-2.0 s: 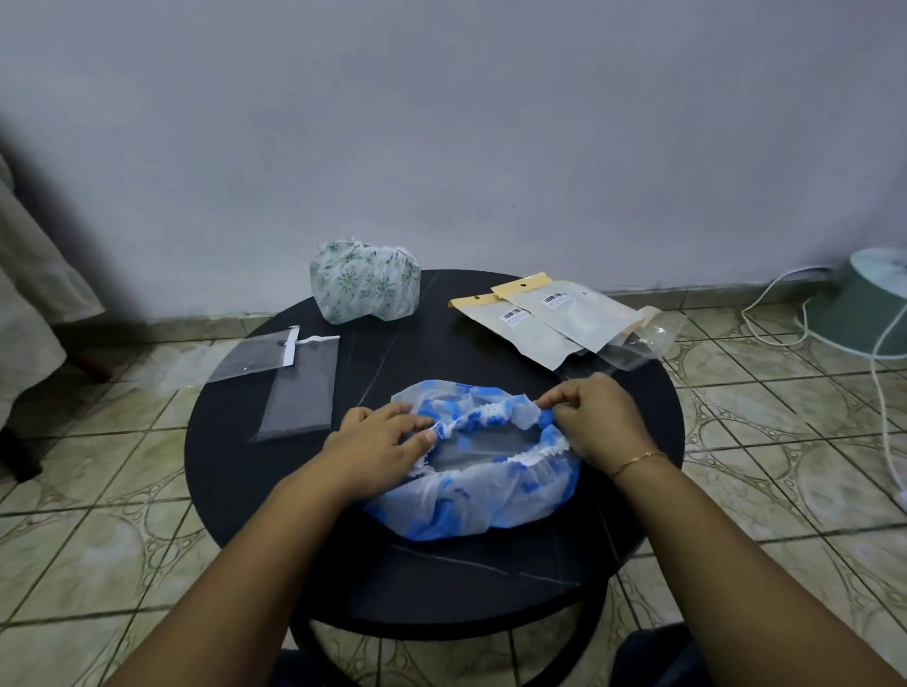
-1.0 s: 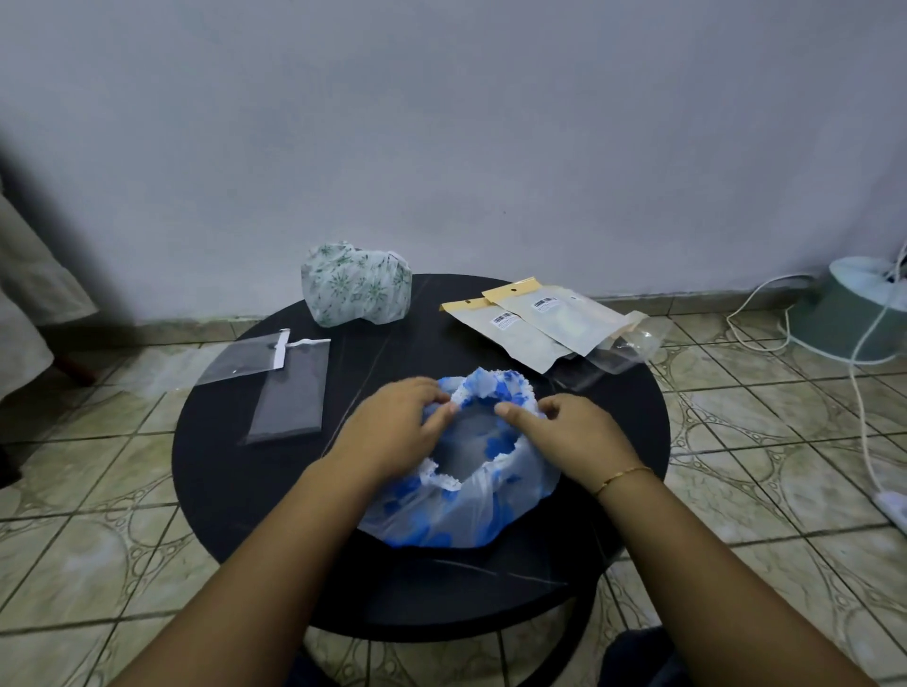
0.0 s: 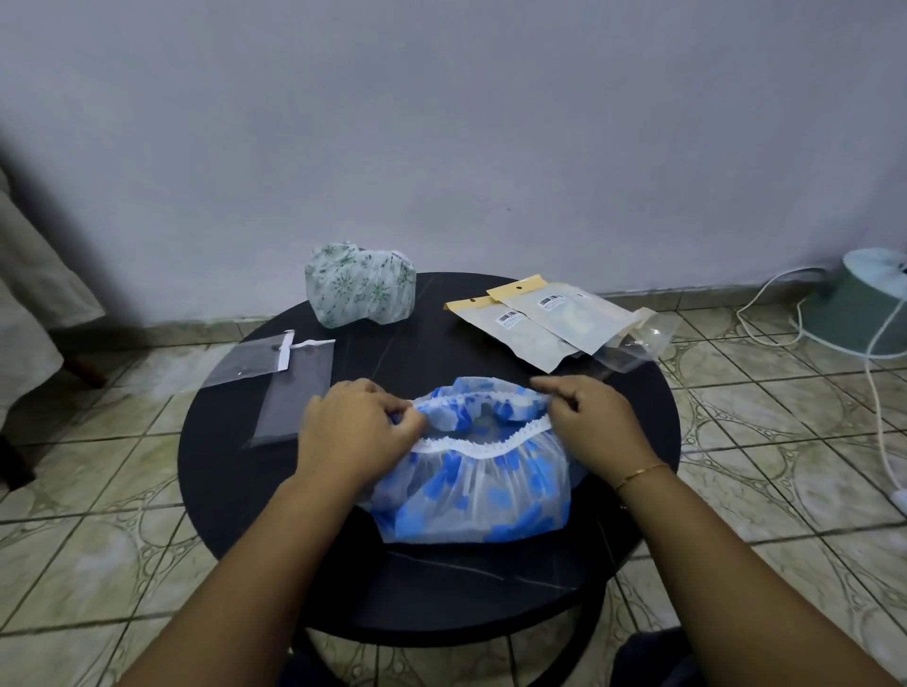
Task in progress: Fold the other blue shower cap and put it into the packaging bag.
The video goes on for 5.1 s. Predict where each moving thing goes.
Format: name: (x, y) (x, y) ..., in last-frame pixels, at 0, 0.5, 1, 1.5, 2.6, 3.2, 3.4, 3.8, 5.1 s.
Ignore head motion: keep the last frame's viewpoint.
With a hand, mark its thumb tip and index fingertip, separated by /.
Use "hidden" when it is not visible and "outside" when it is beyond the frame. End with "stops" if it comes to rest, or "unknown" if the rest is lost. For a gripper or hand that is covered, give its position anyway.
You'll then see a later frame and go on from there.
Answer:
blue floral shower cap: (472, 462) (468, 470) (469, 475) (475, 463) (477, 473) (475, 467) (471, 469) (467, 469) (473, 488)
left hand: (413, 401)/(415, 405) (442, 380)/(417, 433) (435, 432)/(411, 430) (396, 391)/(406, 387) (420, 415)/(426, 423) (417, 475)/(387, 416) (416, 460)/(396, 406) (467, 465)/(415, 414) (444, 432)/(436, 452)
right hand: (552, 396)/(532, 378) (511, 428)/(539, 376) (521, 466)/(530, 376) (527, 408)/(526, 398) (534, 402)/(526, 386) (524, 462)/(545, 407) (521, 441)/(531, 395) (502, 460)/(521, 408) (504, 449)/(527, 409)

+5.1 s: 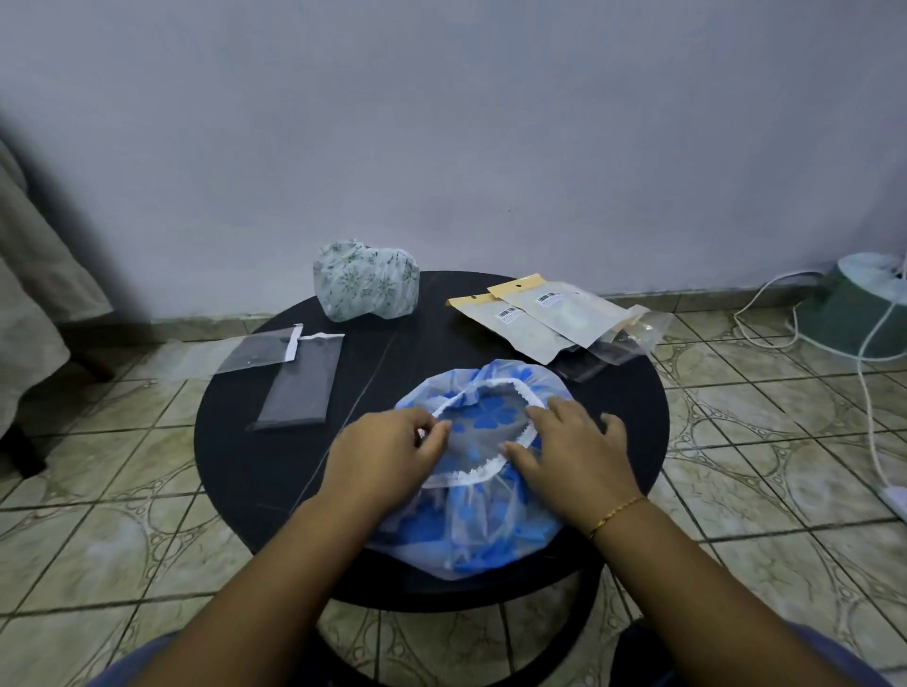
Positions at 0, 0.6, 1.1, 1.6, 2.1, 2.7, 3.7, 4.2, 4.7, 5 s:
blue floral shower cap: (472, 467) (466, 463) (472, 460) (469, 456) (482, 473) (470, 474) (470, 470) (469, 462) (471, 449) (469, 463)
left hand: (445, 415)/(438, 434) (398, 419)/(416, 406) (436, 440)/(409, 391) (430, 416)/(414, 400) (447, 426)/(462, 417) (401, 402)/(368, 372) (365, 383)/(359, 425) (372, 378)/(365, 421) (348, 393)/(345, 414) (340, 423)/(343, 402)
right hand: (502, 431)/(524, 396) (530, 420)/(516, 403) (504, 437)/(528, 399) (526, 412)/(527, 393) (520, 413)/(508, 381) (533, 403)/(547, 389) (553, 415)/(575, 443) (582, 394)/(590, 430) (592, 390)/(592, 413) (563, 395)/(602, 456)

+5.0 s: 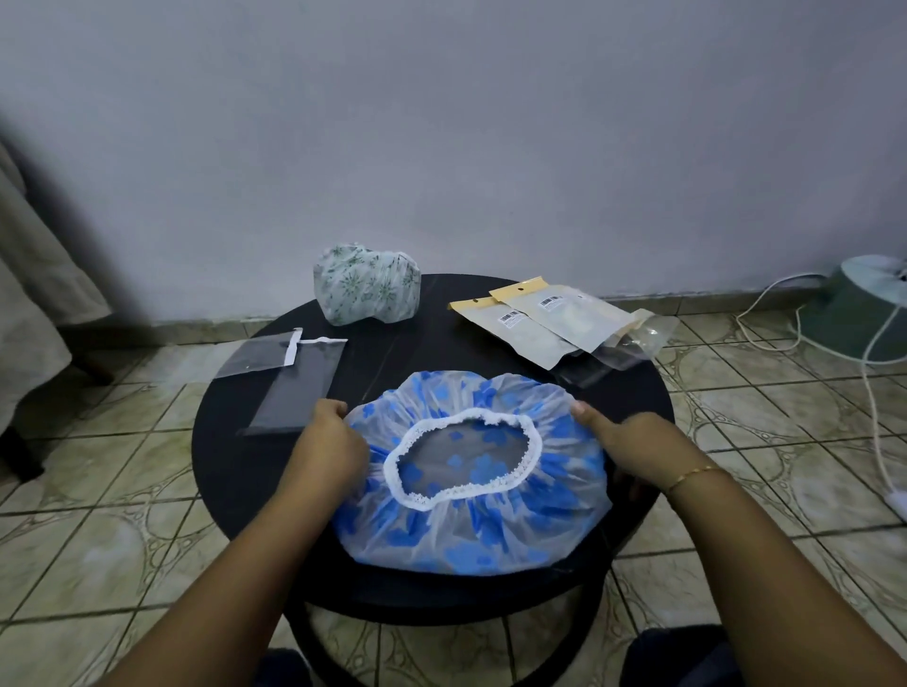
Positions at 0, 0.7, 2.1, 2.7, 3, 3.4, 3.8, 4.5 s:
blue floral shower cap: (472, 472) (474, 499) (482, 492) (487, 469) (484, 483) (493, 493) (487, 521) (473, 501)
left hand: (340, 431)/(344, 409) (393, 411)/(371, 384) (385, 377)/(375, 413) (369, 399)/(349, 429) (369, 422)/(359, 368) (420, 433)/(438, 402) (456, 414)/(456, 404) (431, 421)/(437, 396)
right hand: (567, 403)/(607, 464) (570, 411)/(563, 424) (563, 382)/(568, 405) (602, 416)/(601, 422) (571, 399)/(576, 417) (582, 431)/(589, 381) (542, 427)/(529, 427) (525, 427)/(528, 391)

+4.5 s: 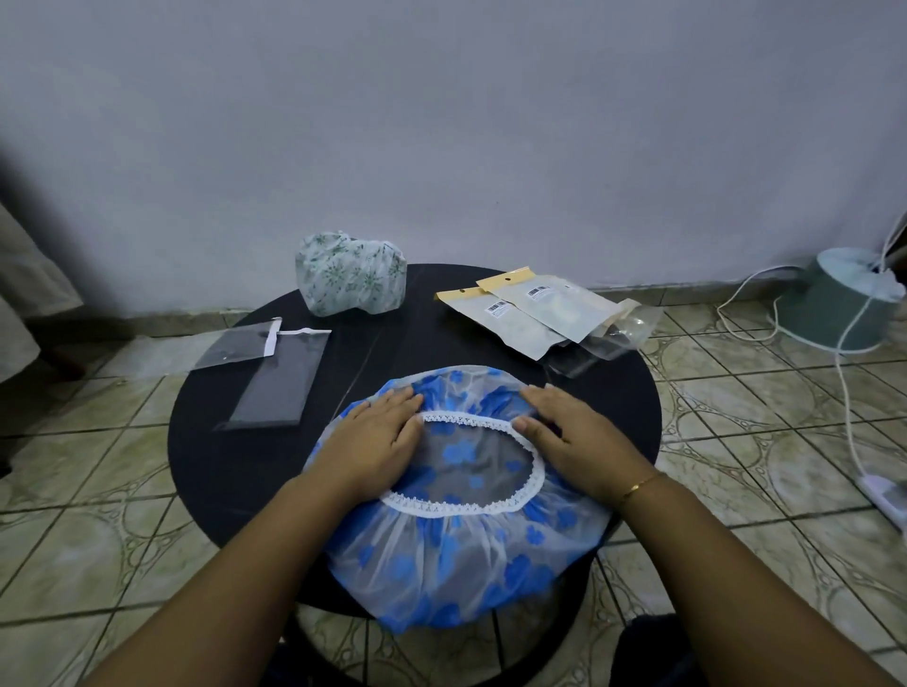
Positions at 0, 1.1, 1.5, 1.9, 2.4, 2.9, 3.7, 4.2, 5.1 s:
blue floral shower cap: (461, 493) (454, 455) (454, 452) (461, 462) (465, 466) (471, 461) (474, 462) (475, 460) (465, 459)
left hand: (417, 413)/(424, 388) (491, 566)/(464, 429) (485, 525)/(457, 424) (394, 435)/(397, 445) (387, 418)/(411, 413) (406, 419)/(421, 403) (436, 533)/(400, 411) (433, 516)/(387, 401) (470, 547)/(432, 416)
right hand: (513, 418)/(515, 381) (497, 445)/(531, 412) (514, 453)/(526, 395) (515, 436)/(538, 458) (499, 433)/(519, 430) (507, 417)/(526, 407) (524, 436)/(552, 401) (566, 411)/(598, 402) (560, 410)/(577, 418)

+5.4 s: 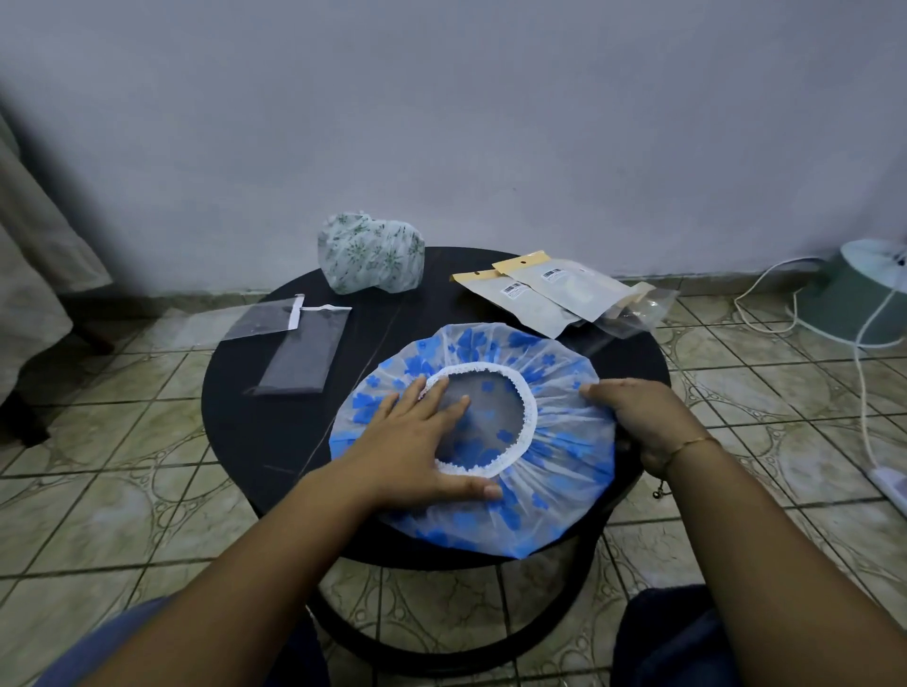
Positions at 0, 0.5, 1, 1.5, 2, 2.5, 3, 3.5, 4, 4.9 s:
blue floral shower cap: (475, 435) (446, 430) (458, 437) (442, 429) (407, 431) (432, 432) (431, 425) (425, 426) (451, 424) (458, 393)
left hand: (504, 496)/(473, 388) (523, 561)/(506, 434) (394, 541)/(439, 464) (339, 477)/(351, 473) (494, 452)/(496, 399) (512, 482)/(531, 436) (493, 486)/(505, 418) (389, 421)/(375, 377) (356, 434)/(380, 432) (349, 378)/(333, 413)
right hand: (576, 390)/(579, 400) (569, 392)/(586, 426) (582, 429)/(537, 390) (576, 422)/(556, 372) (558, 425)/(525, 394) (566, 424)/(541, 343) (572, 416)/(545, 364) (533, 461)/(510, 415) (569, 477)/(537, 437) (574, 387)/(580, 411)

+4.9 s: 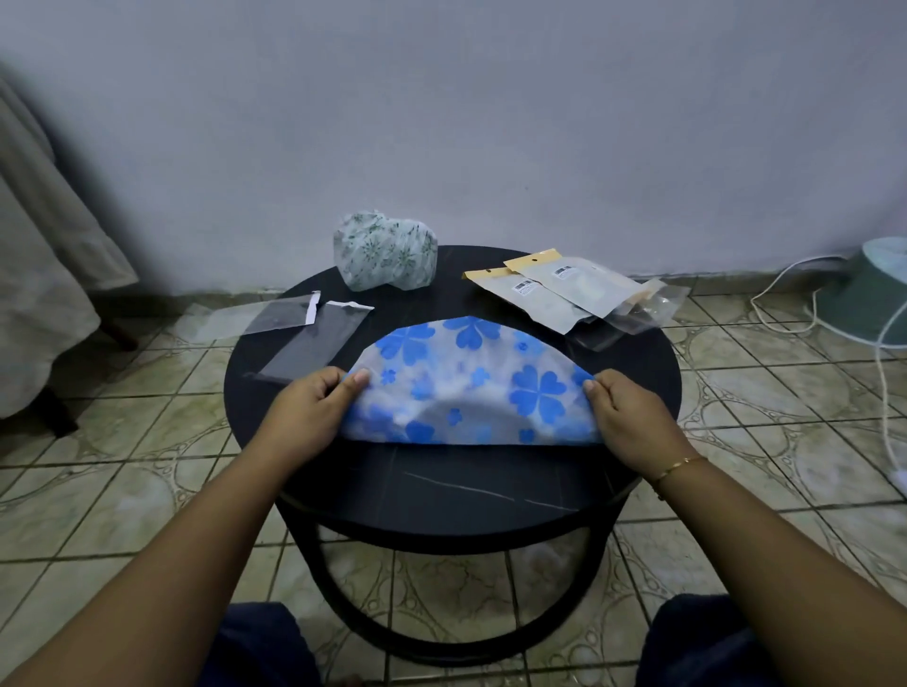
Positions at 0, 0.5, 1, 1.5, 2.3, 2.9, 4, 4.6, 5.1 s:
blue floral shower cap: (469, 385) (466, 397) (463, 388) (467, 393) (465, 417) (472, 406) (450, 394) (448, 400) (459, 386)
left hand: (364, 369)/(349, 403) (367, 385)/(350, 407) (367, 357)/(360, 342) (452, 389)/(456, 354) (420, 406)/(396, 369) (412, 388)/(409, 355) (369, 410)/(383, 404) (405, 458)/(443, 422) (443, 463)/(442, 457)
right hand: (583, 380)/(589, 404) (571, 374)/(576, 385) (565, 378)/(568, 348) (497, 390)/(501, 353) (541, 402)/(534, 352) (546, 392)/(541, 346) (513, 406)/(476, 372) (491, 409)/(491, 375) (470, 452)/(449, 417)

